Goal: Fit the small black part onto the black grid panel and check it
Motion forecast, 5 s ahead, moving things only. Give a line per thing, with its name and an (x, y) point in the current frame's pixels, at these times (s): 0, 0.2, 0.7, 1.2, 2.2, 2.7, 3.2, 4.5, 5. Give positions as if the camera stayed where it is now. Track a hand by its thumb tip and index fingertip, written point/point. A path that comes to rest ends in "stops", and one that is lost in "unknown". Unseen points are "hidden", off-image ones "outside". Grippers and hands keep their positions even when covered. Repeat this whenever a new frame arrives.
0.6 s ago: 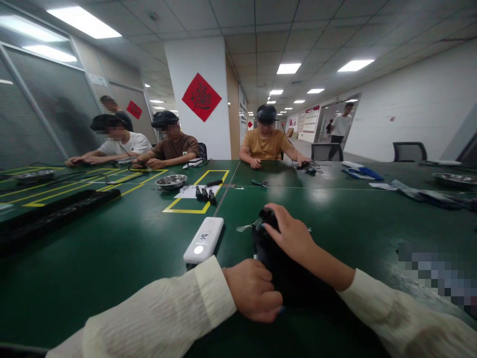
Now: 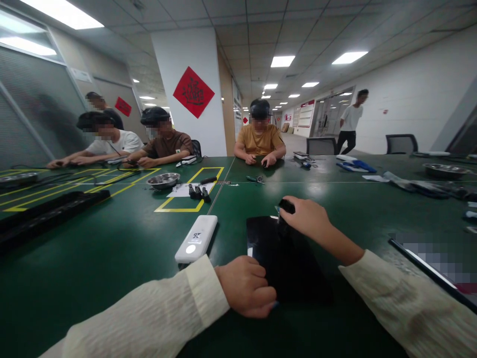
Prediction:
black grid panel: (284, 259) (284, 259) (284, 259) (284, 259) (284, 259) (284, 259) (284, 259) (285, 259) (288, 249)
small black plastic part: (284, 218) (283, 217) (286, 220) (287, 228) (285, 225) (285, 225) (285, 225) (288, 225) (305, 223)
small metal screw: hidden hidden hidden hidden (303, 224) (287, 205) (265, 243) (251, 229) (248, 222)
left hand: (274, 303)/(262, 300) (274, 302)/(262, 300) (274, 302)/(261, 300) (274, 301)/(263, 300) (274, 300)/(262, 299) (275, 291)/(274, 293) (260, 245)/(271, 266) (249, 228)/(253, 233) (247, 221)/(248, 223)
right hand: (280, 209)/(284, 202) (279, 210)/(282, 205) (282, 216)/(285, 211) (275, 217)/(273, 213) (301, 214)/(310, 226) (288, 207)/(293, 216) (273, 249)/(275, 252) (284, 216)/(283, 215) (307, 210)/(297, 208)

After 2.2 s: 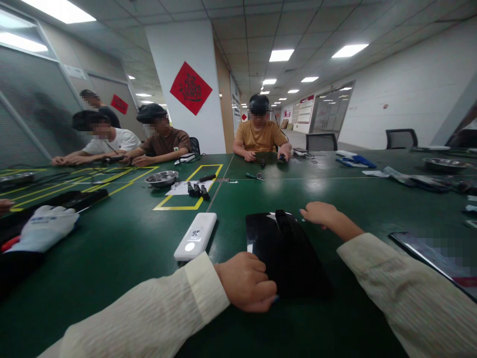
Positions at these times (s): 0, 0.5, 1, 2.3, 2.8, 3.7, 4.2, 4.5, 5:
black grid panel: (285, 255) (285, 255) (285, 255) (284, 255) (287, 246) (270, 230) stops
small black plastic part: (285, 225) (285, 225) (285, 225) (287, 221) (305, 219) (292, 231) stops
small metal screw: (303, 220) (286, 201) (264, 240) (250, 226) (247, 219) hidden hidden hidden hidden
left hand: (273, 296)/(262, 296) (275, 287)/(274, 289) (259, 242)/(270, 263) (247, 225)/(252, 230) (245, 218)/(247, 220) (257, 225)/(256, 228) stops
right hand: (300, 210)/(309, 222) (287, 203)/(292, 213) (272, 246)/(274, 248) (283, 212)/(282, 211) (306, 206)/(296, 204) (291, 225)/(283, 215) stops

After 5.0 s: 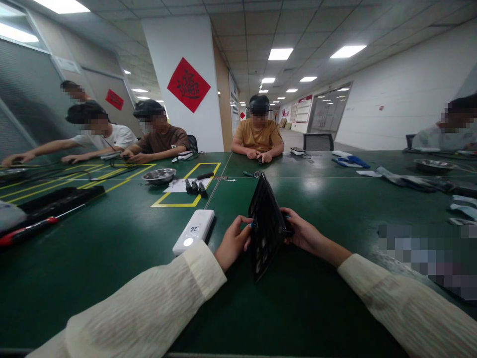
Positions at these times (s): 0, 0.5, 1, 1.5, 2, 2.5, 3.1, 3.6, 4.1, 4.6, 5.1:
left hand: (256, 222)/(253, 224) (253, 225)/(250, 228) (249, 227)/(246, 228) (248, 222)/(244, 224) (253, 223)/(249, 227) (246, 218)/(245, 225) (243, 213)/(246, 220) (243, 220)/(245, 222) (243, 215)/(243, 234) (252, 221)/(249, 241) (255, 222)/(253, 239)

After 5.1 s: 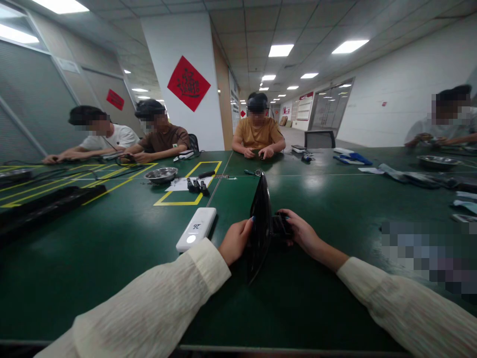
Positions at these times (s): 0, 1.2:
black grid panel: (260, 227) (271, 229)
small black plastic part: (281, 227) (293, 230)

